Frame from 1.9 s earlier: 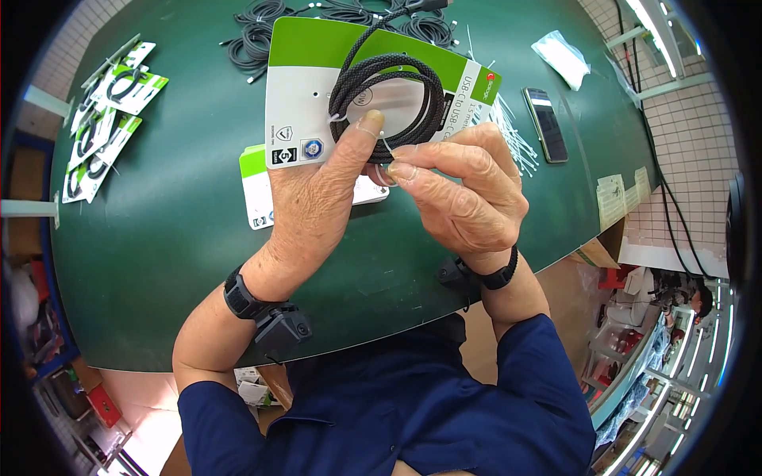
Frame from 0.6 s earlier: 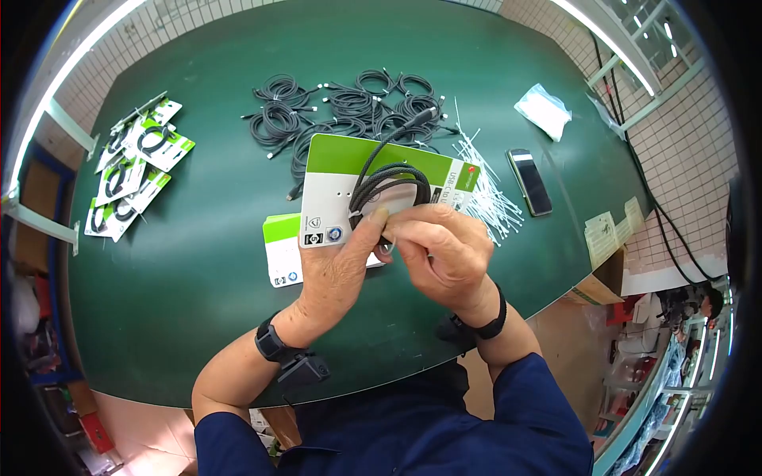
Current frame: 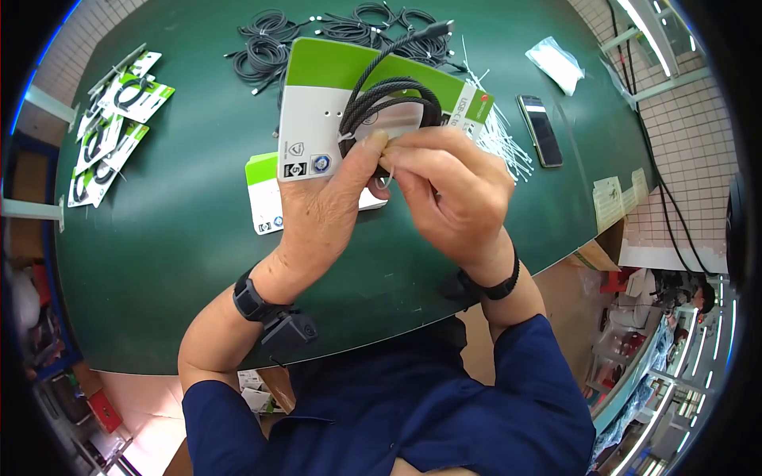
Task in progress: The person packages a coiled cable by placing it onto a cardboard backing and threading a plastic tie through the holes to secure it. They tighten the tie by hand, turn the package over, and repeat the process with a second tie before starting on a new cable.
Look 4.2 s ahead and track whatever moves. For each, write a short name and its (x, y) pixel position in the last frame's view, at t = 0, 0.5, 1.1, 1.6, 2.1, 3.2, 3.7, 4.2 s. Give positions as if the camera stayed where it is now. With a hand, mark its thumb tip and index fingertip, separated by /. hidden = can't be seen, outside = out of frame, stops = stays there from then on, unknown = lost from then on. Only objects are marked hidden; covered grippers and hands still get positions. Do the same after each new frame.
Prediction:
green and white cardboard backing card: (379, 109) (385, 112) (418, 157) (416, 166) (413, 146) (355, 123) (367, 127) (370, 113)
coiled black braided cable: (391, 117) (384, 118) (415, 165) (421, 181) (408, 149) (376, 122) (401, 125) (391, 108)
white plastic zip tie: (389, 174) (377, 163) (380, 205) (386, 205) (387, 184) (372, 151) (334, 101) (347, 94)
left hand: (380, 140)/(374, 117) (375, 127)/(362, 92) (406, 172)/(395, 130) (405, 178)/(396, 141) (402, 155)/(383, 111) (365, 140)/(353, 124) (377, 147)/(365, 106) (370, 143)/(363, 112)
right hand: (397, 163)/(399, 157) (520, 96)/(529, 82) (472, 190)/(433, 178) (418, 190)/(414, 136) (431, 164)/(425, 126) (368, 154)/(371, 140) (372, 149)/(380, 138) (373, 151)/(377, 143)

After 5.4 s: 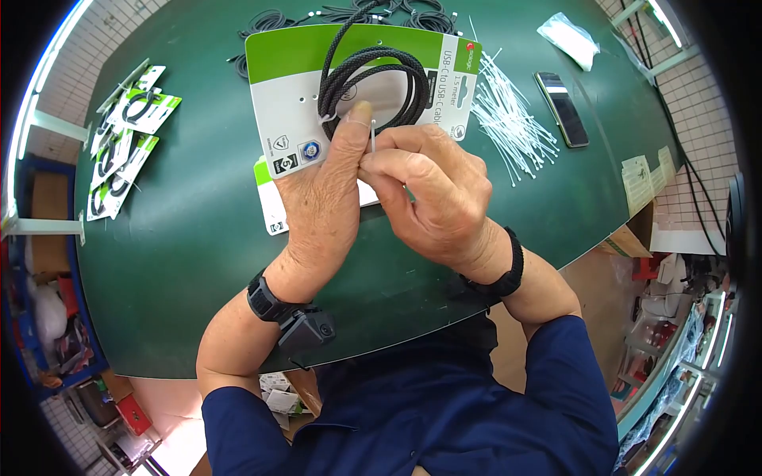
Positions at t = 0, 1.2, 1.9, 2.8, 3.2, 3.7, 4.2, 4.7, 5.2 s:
green and white cardboard backing card: (363, 95) (365, 94) (369, 96) (368, 91) (373, 94) (378, 97) (382, 96) (388, 98) (430, 136)
coiled black braided cable: (374, 93) (376, 97) (380, 100) (379, 100) (385, 103) (389, 104) (392, 101) (390, 110) (425, 148)
white plastic zip tie: (373, 138) (413, 145) (397, 138) (387, 162) (388, 161) (394, 156) (389, 164) (391, 156) (399, 186)
left hand: (361, 110)/(341, 90) (365, 104)/(350, 86) (369, 108)/(358, 90) (370, 107)/(357, 89) (376, 115)/(364, 93) (381, 121)/(367, 97) (375, 121)/(365, 95) (376, 118)/(356, 81) (414, 158)/(400, 114)
right hand: (375, 163)/(369, 158) (403, 162)/(387, 148) (389, 173)/(379, 169) (402, 162)/(394, 152) (398, 155)/(395, 146) (400, 138)/(404, 133) (404, 148)/(403, 140) (512, 62)/(523, 43) (468, 169)/(451, 144)

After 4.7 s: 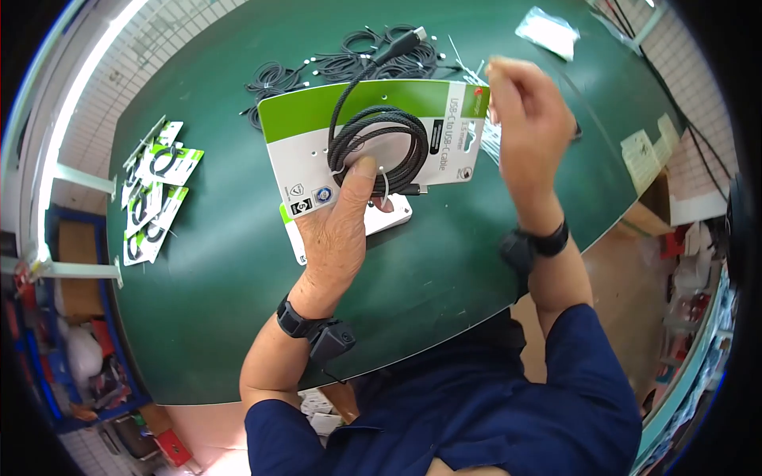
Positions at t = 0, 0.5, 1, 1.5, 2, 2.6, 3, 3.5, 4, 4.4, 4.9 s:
green and white cardboard backing card: (374, 140) (415, 164) (422, 170) (422, 165) (409, 160) (326, 142) (314, 147) (316, 140) (325, 143) (322, 135) (331, 142)
coiled black braided cable: (377, 150) (413, 175) (418, 177) (416, 168) (411, 163) (340, 139) (334, 142) (328, 137) (340, 138) (329, 136) (349, 136)
white plastic zip tie: (385, 187) (403, 209) (413, 206) (412, 205) (410, 202) (348, 175) (342, 166) (342, 173) (350, 167) (339, 168) (354, 170)
left hand: (367, 159)/(348, 130) (404, 185)/(388, 151) (412, 185)/(395, 153) (410, 182)/(388, 143) (403, 174)/(386, 146) (329, 153)/(308, 131) (325, 162)/(315, 146) (321, 152)/(312, 139) (333, 153)/(328, 143) (323, 149)/(314, 139) (336, 155)/(329, 145)
right hand: (472, 84)/(479, 64) (460, 184)/(443, 165) (426, 192)/(422, 136) (445, 206)/(428, 165) (444, 179)/(425, 158) (366, 175)/(361, 164) (351, 174)/(349, 161) (349, 171)/(353, 172) (354, 171)/(362, 167) (351, 180)/(355, 175) (356, 181)/(361, 175)

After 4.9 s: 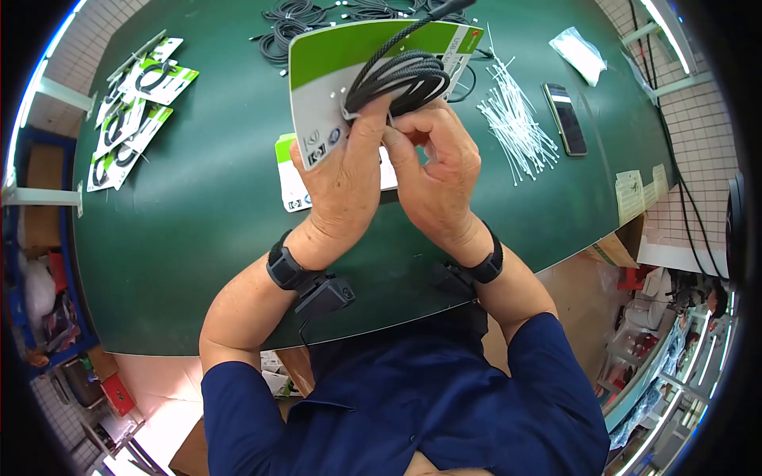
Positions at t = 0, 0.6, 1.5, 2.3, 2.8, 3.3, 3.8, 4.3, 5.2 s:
green and white cardboard backing card: (375, 83) (371, 76) (368, 73) (354, 58) (375, 79) (375, 70) (390, 78) (388, 75) (397, 82)
coiled black braided cable: (398, 83) (387, 82) (370, 70) (354, 58) (389, 78) (387, 78) (401, 82) (393, 77) (407, 90)
white plastic zip tie: (389, 121) (384, 119) (399, 149) (378, 186) (402, 201) (405, 188) (406, 115) (411, 94) (414, 125)
left hand: (378, 100)/(371, 86) (372, 89)/(362, 84) (357, 80)/(350, 69) (346, 65)/(336, 57) (375, 90)/(361, 75) (377, 86)/(363, 71) (387, 99)/(376, 77) (389, 90)/(378, 69) (397, 97)/(375, 74)
right hand: (386, 133)/(397, 128) (377, 140)/(386, 138) (375, 154)/(382, 146) (399, 148)/(415, 134) (392, 149)/(386, 150) (384, 153)/(397, 147) (403, 123)/(422, 116) (412, 111)/(401, 94) (416, 154)/(415, 148)

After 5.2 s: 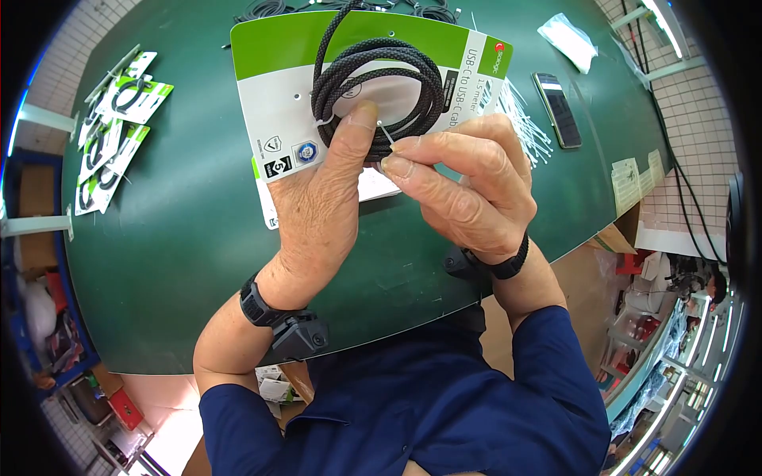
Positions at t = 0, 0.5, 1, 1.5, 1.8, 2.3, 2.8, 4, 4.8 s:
green and white cardboard backing card: (367, 89) (366, 90) (369, 91) (373, 93) (380, 90) (377, 81) (429, 129) (423, 130) (382, 90)
coiled black braided cable: (379, 98) (379, 99) (381, 100) (383, 93) (384, 98) (378, 95) (431, 139) (420, 136) (377, 98)
white plastic zip tie: (388, 138) (390, 138) (390, 139) (385, 157) (383, 159) (378, 138) (398, 173) (410, 171) (390, 140)
left hand: (367, 108)/(342, 81) (368, 117)/(340, 76) (368, 109)/(347, 83) (374, 117)/(359, 93) (372, 117)/(361, 94) (366, 103)/(358, 76) (425, 146)/(411, 105) (420, 156)/(408, 116) (375, 117)/(365, 89)
right hand: (395, 168)/(388, 168) (403, 168)/(393, 157) (408, 166)/(392, 153) (400, 141)/(393, 137) (407, 145)/(395, 142) (482, 106)/(489, 100) (454, 176)/(446, 140) (416, 129)/(409, 112) (489, 75)/(467, 61)

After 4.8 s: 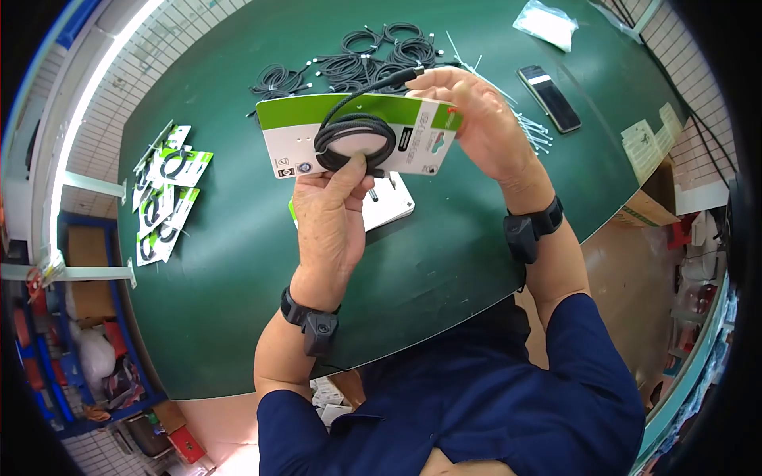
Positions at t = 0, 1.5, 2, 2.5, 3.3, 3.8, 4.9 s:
green and white cardboard backing card: (357, 136) (403, 216) (403, 219) (407, 218) (420, 230) (435, 231) (433, 242)
coiled black braided cable: (355, 143) (396, 235) (400, 239) (405, 234) (406, 248) (422, 250) (416, 259)
white plastic zip tie: (376, 170) (401, 246) (404, 247) (403, 239) (401, 226) (417, 224) (415, 231)
white plastic zip tie: hidden hidden hidden hidden hidden (498, 111) (447, 150)
left hand: (360, 157)/(349, 137) (383, 251)/(381, 231) (379, 249)/(382, 238) (380, 245)/(387, 234) (387, 253)/(389, 246) (399, 251)/(403, 248) (397, 260)/(402, 252)
right hand: (428, 99)/(413, 92) (416, 225)/(412, 212) (415, 231)/(414, 217) (421, 220)/(424, 210) (501, 128)/(500, 123) (508, 127)/(503, 110) (437, 134)/(440, 136)

